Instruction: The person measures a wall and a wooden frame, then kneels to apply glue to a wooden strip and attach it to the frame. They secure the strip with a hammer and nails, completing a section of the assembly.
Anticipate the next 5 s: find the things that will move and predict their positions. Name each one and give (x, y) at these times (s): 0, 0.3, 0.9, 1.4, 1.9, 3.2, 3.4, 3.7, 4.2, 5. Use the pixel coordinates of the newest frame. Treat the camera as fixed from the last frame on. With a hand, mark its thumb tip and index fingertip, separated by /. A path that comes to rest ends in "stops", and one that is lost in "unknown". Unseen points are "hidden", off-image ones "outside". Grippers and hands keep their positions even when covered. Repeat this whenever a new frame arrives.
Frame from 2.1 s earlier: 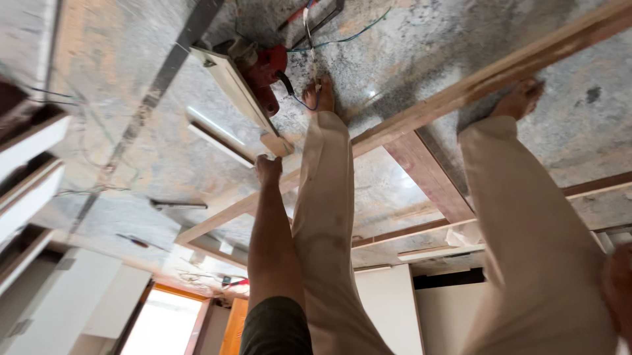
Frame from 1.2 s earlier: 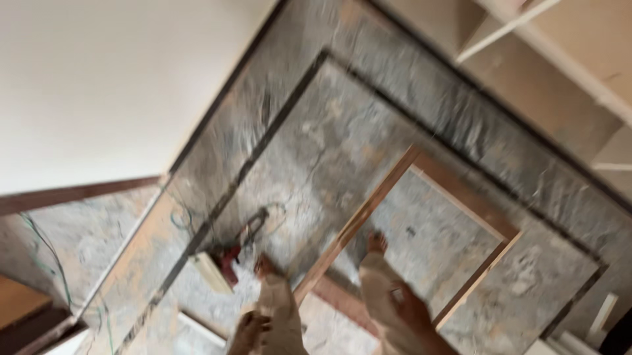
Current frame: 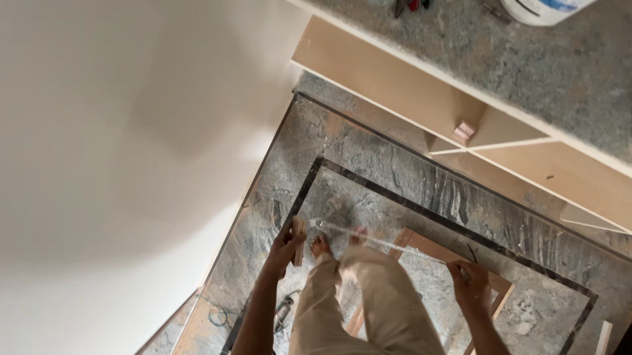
small wooden block: (298, 240) (312, 157) (310, 105) (309, 72) stops
blue and white tape measure: (464, 273) (420, 215) (426, 181) (387, 130) (321, 70) (322, 57) (327, 67) (316, 65) (297, 43) (301, 43)
left hand: (304, 238)/(296, 223) (312, 166)/(299, 156) (319, 74)/(313, 64) (327, 117)/(327, 109) (306, 89)/(303, 85) (310, 99)/(309, 97) (308, 98)/(307, 96) (307, 81)/(306, 79) stops
right hand: (448, 265)/(453, 264) (412, 208)/(416, 216) (418, 178)/(422, 178) (375, 128)/(379, 127) (321, 76)/(321, 71) (311, 60)/(319, 57) (319, 71)/(324, 67) (311, 65)/(316, 64) (299, 43)/(303, 41) (305, 45)/(308, 46)

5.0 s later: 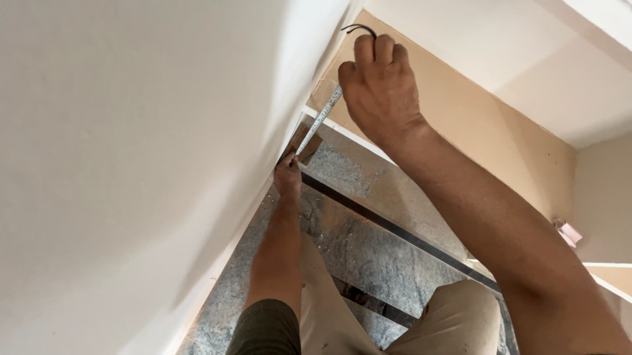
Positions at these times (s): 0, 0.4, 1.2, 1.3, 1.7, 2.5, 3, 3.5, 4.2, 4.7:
blue and white tape measure: (355, 73) (358, 75) (360, 74) (361, 74) (362, 76) (486, 328) outside outside outside outside
left hand: (296, 156)/(294, 152) (296, 157)/(293, 153) (296, 157)/(293, 153) (296, 157)/(293, 153) (295, 157)/(292, 154) (311, 259)/(310, 251) (286, 265)/(273, 269) (265, 305)/(276, 283) (327, 305)/(300, 258) (341, 294)/(304, 253)
right hand: (363, 77)/(372, 80) (362, 79)/(372, 79) (363, 76)/(372, 77) (364, 77)/(373, 78) (367, 80)/(375, 79) (466, 326)/(472, 316) outside outside outside outside

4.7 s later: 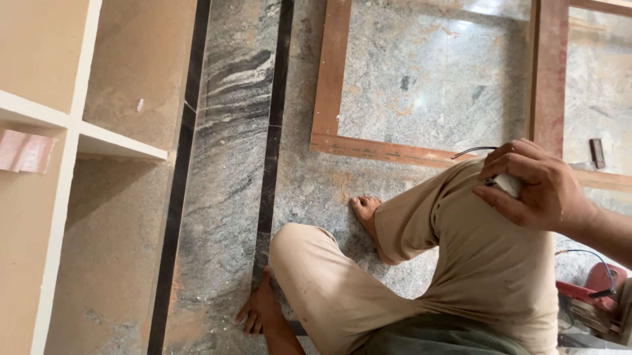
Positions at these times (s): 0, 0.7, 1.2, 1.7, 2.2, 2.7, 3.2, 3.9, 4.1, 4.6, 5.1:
blue and white tape measure: (505, 183) (487, 181) (492, 204) outside outside outside outside outside outside outside outside
left hand: (265, 268)/(238, 325) (279, 284)/(246, 323) (290, 236)/(253, 249) (399, 217)/(372, 225) outside outside outside outside outside outside outside
right hand: (474, 192)/(482, 177) (465, 196)/(469, 175) (480, 215)/(484, 200) outside/(628, 311) outside outside outside outside outside outside outside

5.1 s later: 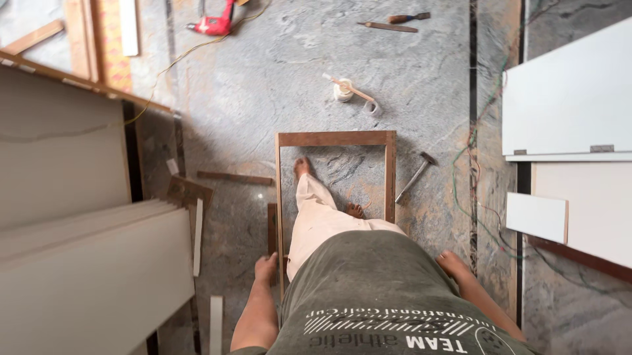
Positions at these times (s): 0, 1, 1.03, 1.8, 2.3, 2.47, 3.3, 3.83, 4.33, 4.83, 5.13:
blue and white tape measure: (407, 192) (344, 141) (346, 140) (364, 120) (363, 120) (362, 121) (362, 127) (361, 127) (357, 119) stops
left hand: (280, 243)/(274, 251) (331, 153)/(332, 151) (327, 151)/(328, 148) (280, 132)/(279, 132) (279, 133)/(279, 133) (279, 134)/(279, 133) (293, 130)/(290, 126) (354, 139)/(353, 129) stops
right hand: (429, 250)/(431, 255) (339, 152)/(345, 142) (341, 149)/(344, 141) (359, 126)/(363, 126) (358, 126)/(362, 126) (358, 126)/(362, 126) (357, 132)/(361, 132) (358, 132)/(360, 131) (358, 127)/(363, 117) unknown

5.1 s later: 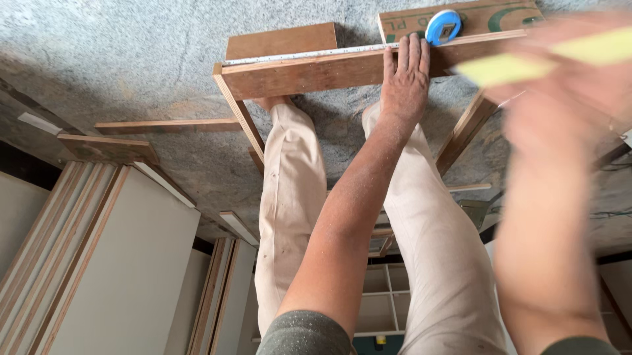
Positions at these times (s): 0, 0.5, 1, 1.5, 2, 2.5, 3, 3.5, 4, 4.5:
blue and white tape measure: (442, 28) (442, 28) (442, 28) (442, 28) (442, 28) (442, 28) (442, 28) (410, 32) (502, 257) outside
yellow pen: (553, 56) (408, 26) (400, 26) (400, 25) (403, 36) (399, 44) (400, 52) (476, 145) (514, 255) (540, 342)
left hand: (420, 73)/(422, 38) (421, 87)/(422, 53) (422, 86)/(420, 55) (422, 88)/(421, 57) (420, 88)/(419, 59) (418, 88)/(418, 59) (414, 91)/(418, 62) (393, 43)/(391, 34) (443, 253)/(444, 241) outside
right hand: (459, 20)/(478, 14) (378, 45)/(376, 38) (374, 47)/(373, 41) (375, 50)/(372, 44) (376, 54)/(374, 50) (374, 59)/(371, 53) (372, 60)/(370, 56) (463, 123)/(456, 118) (490, 242)/(496, 215) (510, 335)/(515, 316)

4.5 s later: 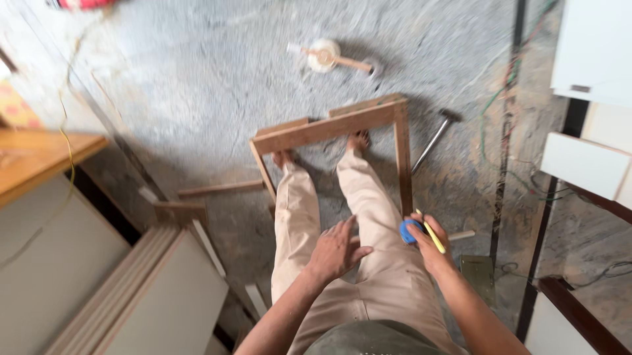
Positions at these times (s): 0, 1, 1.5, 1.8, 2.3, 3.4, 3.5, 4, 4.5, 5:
blue and white tape measure: (412, 232) (501, 346) hidden hidden hidden hidden hidden hidden hidden hidden
yellow pen: (432, 233) outside (532, 328) (532, 329) (508, 327) hidden hidden hidden hidden hidden
left hand: (365, 252)/(350, 223) (312, 283)/(303, 278) (310, 291)/(306, 286) (312, 308)/(311, 301) (317, 330)/(315, 323) (311, 333)/(310, 328) (306, 333)/(305, 328) (281, 296)/(274, 292) (366, 215)/(341, 211) (497, 286)/(465, 274)
right hand: (411, 230)/(414, 222) (496, 347)/(489, 337) (507, 319)/(519, 314) (514, 325)/(518, 313) (498, 328)/(490, 315) (477, 271)/(470, 257) (493, 279)/(490, 267) (504, 323)/(498, 310) outside outside

